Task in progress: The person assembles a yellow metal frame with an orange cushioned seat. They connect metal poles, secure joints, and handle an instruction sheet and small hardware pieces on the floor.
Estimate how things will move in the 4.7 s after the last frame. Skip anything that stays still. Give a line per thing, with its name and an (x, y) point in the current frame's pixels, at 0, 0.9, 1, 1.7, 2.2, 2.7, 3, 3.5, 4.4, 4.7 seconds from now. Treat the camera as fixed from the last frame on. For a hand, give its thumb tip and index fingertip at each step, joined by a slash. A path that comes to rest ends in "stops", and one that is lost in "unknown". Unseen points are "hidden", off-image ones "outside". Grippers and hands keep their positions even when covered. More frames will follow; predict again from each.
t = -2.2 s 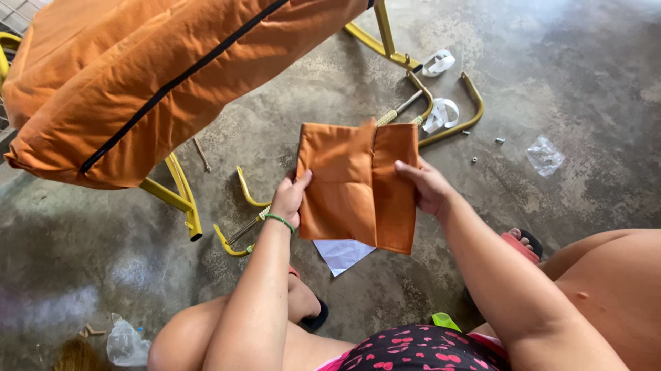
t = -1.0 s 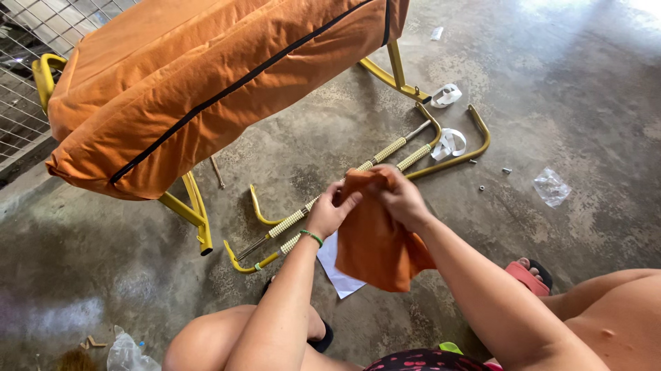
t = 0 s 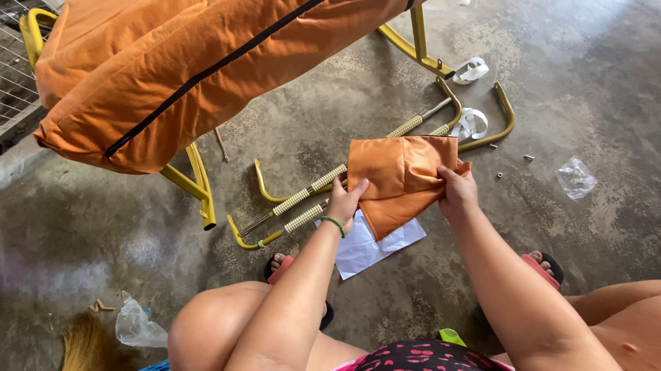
orange fabric pouch: (401, 181) (402, 217) (397, 219) (384, 223) (422, 245) (431, 248) stops
yellow footrest with massage rollers: (333, 183) (333, 183) (333, 183) (333, 183) (333, 183) (333, 183) (333, 183) (333, 183) (333, 183) (352, 192)
left hand: (363, 181)/(353, 173) (372, 199)/(366, 187) (370, 203)/(369, 195) (359, 205)/(359, 197) (349, 212)/(349, 210) (400, 188)/(393, 163) (455, 185)/(462, 162) (459, 196)/(459, 185) (334, 216)/(331, 213) (328, 213)/(329, 211)
right hand: (440, 166)/(445, 153) (438, 192)/(436, 190) (429, 196)/(428, 196) (423, 207)/(420, 203) (457, 218)/(466, 209) (505, 199)/(511, 187) (645, 256)/outside (591, 239)/(585, 236) (426, 218)/(424, 201) (424, 199)/(417, 187)

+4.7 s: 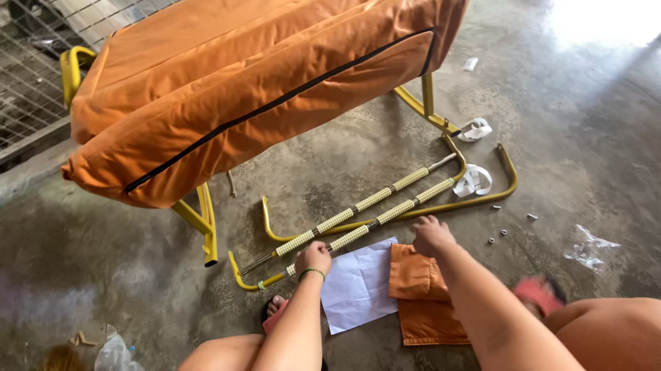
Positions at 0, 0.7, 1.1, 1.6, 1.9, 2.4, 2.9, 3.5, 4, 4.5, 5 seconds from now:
yellow footrest with massage rollers: (349, 224) (349, 237) (339, 249) (323, 262) (321, 273) (305, 243) (309, 229) (301, 249) (301, 259) (301, 263) (301, 266)
orange cushioned chair with yellow frame: (253, 88) (253, 88) (266, 102) (266, 101) (268, 107) stops
left hand: (324, 249)/(324, 247) (363, 233)/(365, 217) (346, 245)/(349, 235) (314, 259)/(318, 259) (303, 262)/(311, 258) (278, 252)/(285, 250) (273, 232)/(278, 232) (292, 242)/(294, 239) (300, 252)/(304, 248) (301, 257)/(306, 255) (302, 260)/(308, 258)
right hand: (419, 241)/(413, 227) (447, 143)/(455, 133) (435, 138)/(440, 130) (433, 176)/(437, 171) (448, 214)/(462, 213) (436, 191)/(439, 190) (429, 177)/(431, 169) (439, 189)/(439, 183) (436, 191)/(437, 188) (435, 184)/(437, 183) (433, 191)/(437, 189)

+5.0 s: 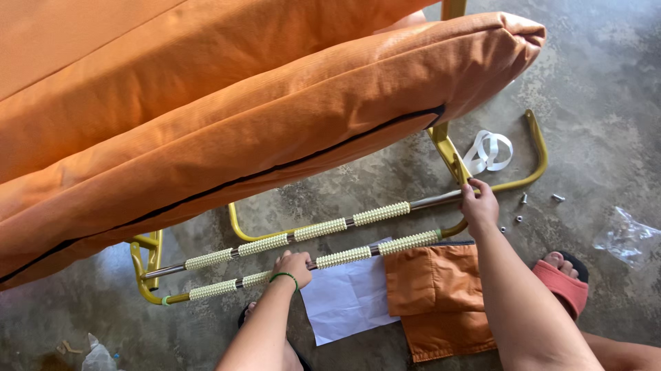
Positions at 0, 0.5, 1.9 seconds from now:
left hand: (303, 272)/(309, 266) (332, 253)/(329, 241) (463, 238)/(454, 184)
right hand: (464, 187)/(469, 182) (466, 187)/(476, 175) (452, 193)/(469, 183)

